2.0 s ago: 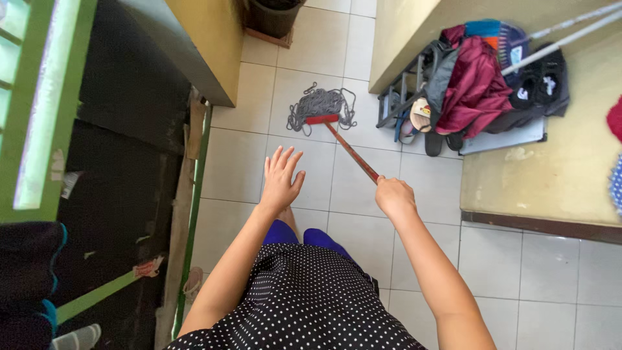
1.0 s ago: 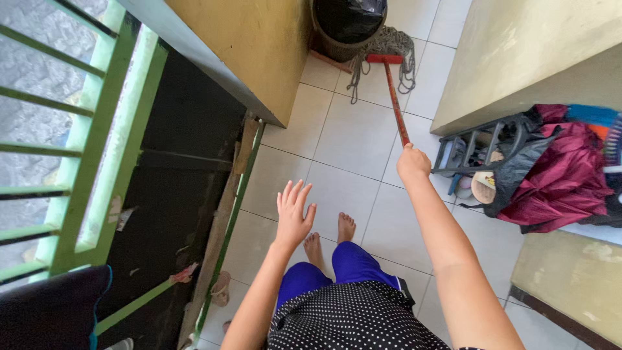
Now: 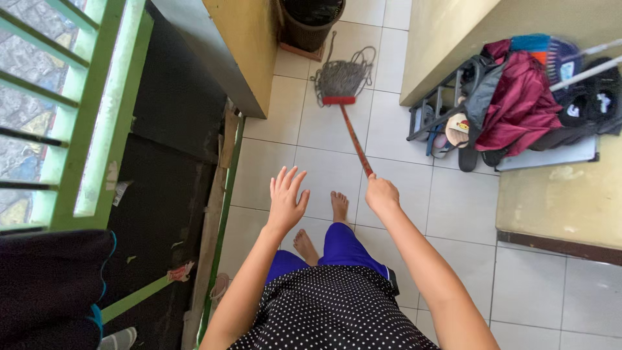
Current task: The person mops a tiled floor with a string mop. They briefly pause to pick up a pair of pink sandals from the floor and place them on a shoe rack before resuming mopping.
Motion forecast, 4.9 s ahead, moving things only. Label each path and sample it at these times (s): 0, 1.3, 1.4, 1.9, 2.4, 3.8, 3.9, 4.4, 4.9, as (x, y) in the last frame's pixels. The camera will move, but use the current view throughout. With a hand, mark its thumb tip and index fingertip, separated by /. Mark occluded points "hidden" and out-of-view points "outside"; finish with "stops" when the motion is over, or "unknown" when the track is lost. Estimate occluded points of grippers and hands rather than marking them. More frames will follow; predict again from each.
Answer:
string mop with red handle: (340, 100) (322, 71) (322, 62) (319, 76) (304, 145) (276, 54) (277, 53) (276, 71) (256, 140)
left hand: (307, 192)/(304, 172) (300, 160)/(296, 141) (298, 157)/(294, 138) (289, 171)/(286, 153) (292, 202)/(289, 183) (257, 162)/(250, 145) (255, 164)/(248, 147) (252, 183)/(247, 167) (229, 223)/(227, 205)
right hand: (375, 187)/(376, 176) (380, 142)/(376, 136) (368, 137)/(368, 135) (351, 159)/(353, 154) (359, 222)/(356, 213) (328, 134)/(326, 125) (329, 139)/(327, 126) (320, 156)/(320, 144) (294, 227)/(297, 220)

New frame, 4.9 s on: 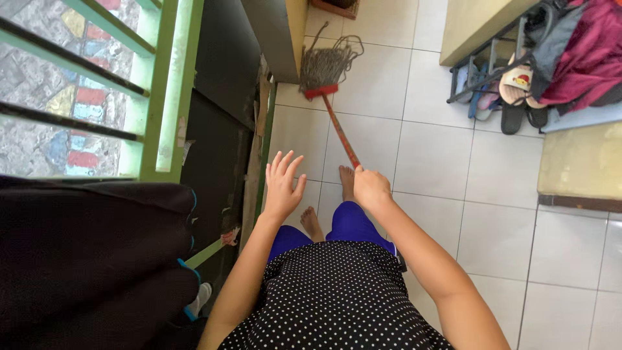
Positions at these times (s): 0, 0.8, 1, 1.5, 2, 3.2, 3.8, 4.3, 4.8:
string mop with red handle: (322, 91) (316, 127) (318, 107) (330, 37) (336, 18) (360, 148) (369, 82) (377, 41) (381, 89)
left hand: (304, 177)/(301, 158) (296, 193)/(294, 175) (294, 191)/(291, 172) (293, 164)/(290, 146) (299, 152)/(296, 134) (328, 195)/(330, 177) (324, 179)/(325, 160) (316, 168)/(315, 149) (331, 183)/(334, 165)
right hand: (362, 181)/(364, 175) (341, 210)/(349, 202) (337, 191)/(351, 181) (352, 134)/(357, 123) (369, 117)/(373, 102) (391, 225)/(390, 210) (382, 160)/(386, 150) (395, 137)/(395, 123) (403, 202)/(403, 184)

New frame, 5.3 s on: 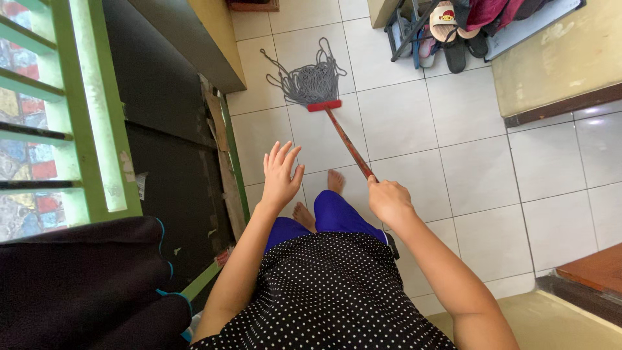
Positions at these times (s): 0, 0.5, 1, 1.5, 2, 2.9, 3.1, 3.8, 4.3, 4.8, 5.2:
string mop with red handle: (325, 105) (329, 59) outside (342, 8) (361, 74) (382, 72) (385, 41) outside (341, 45) (337, 127) (360, 145)
left hand: (302, 167)/(299, 148) (298, 144)/(294, 127) (309, 120)/(303, 102) (320, 130)/(316, 111) (334, 163)/(333, 146) (353, 148)/(352, 131) (361, 133)/(358, 116) (373, 132)/(364, 118) (379, 165)/(366, 153) (403, 201)/(389, 190) (411, 206)/(397, 195)
right hand: (380, 193)/(374, 177) (363, 147)/(364, 133) (374, 81)/(372, 76) (393, 109)/(388, 93) (401, 171)/(398, 153) (414, 148)/(413, 143) (423, 119)/(420, 110) (427, 85)/(431, 82) (431, 115)/(426, 106) (463, 160)/(460, 146) (456, 177)/(440, 175)

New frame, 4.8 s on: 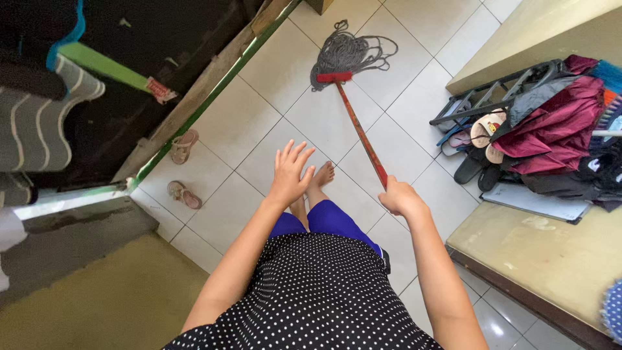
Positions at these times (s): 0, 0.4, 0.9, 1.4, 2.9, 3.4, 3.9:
string mop with red handle: (335, 78) (331, 95) (353, 62) (356, 11) outside outside (331, 64)
left hand: (312, 169)/(312, 150) (313, 177)/(313, 159) (323, 119)/(318, 99) (319, 60)/(309, 39) outside outside outside
right hand: (383, 195)/(392, 187) (362, 189)/(355, 181) (365, 84)/(368, 69) outside outside outside outside

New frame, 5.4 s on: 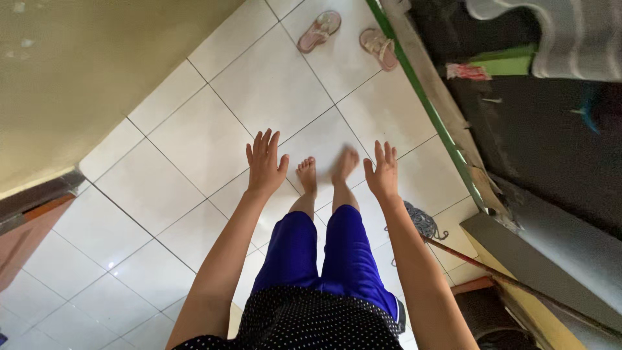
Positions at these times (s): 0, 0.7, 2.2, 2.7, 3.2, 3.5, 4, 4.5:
pair of pink sandals: (348, 40) (348, 40) (332, 37) (325, 50) (325, 50) (322, 39) outside (331, 28)
left hand: (286, 157)/(277, 133) (288, 103)/(283, 90) (281, 107)/(276, 96) (285, 104)/(280, 92) (297, 90)/(293, 72) (306, 73)/(298, 50) (292, 49)/(292, 10) (296, 58)/(313, 23)
right hand: (367, 161)/(377, 142) (368, 94)/(373, 87) (331, 40)/(335, 38) (333, 51)/(333, 52) (334, 55)/(333, 52) (333, 47)/(331, 41) (324, 26)/(325, 8) (348, 65)/(353, 51)

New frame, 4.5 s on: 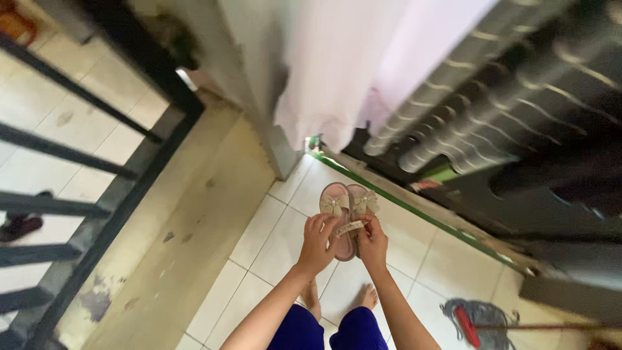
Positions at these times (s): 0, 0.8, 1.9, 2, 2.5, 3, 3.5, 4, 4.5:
pair of pink sandals: (346, 216) outside outside outside outside outside outside outside outside
left hand: (335, 236)/(337, 218) outside/(467, 343) outside outside outside outside outside outside outside
right hand: (360, 226)/(359, 218) outside outside outside outside outside outside outside outside

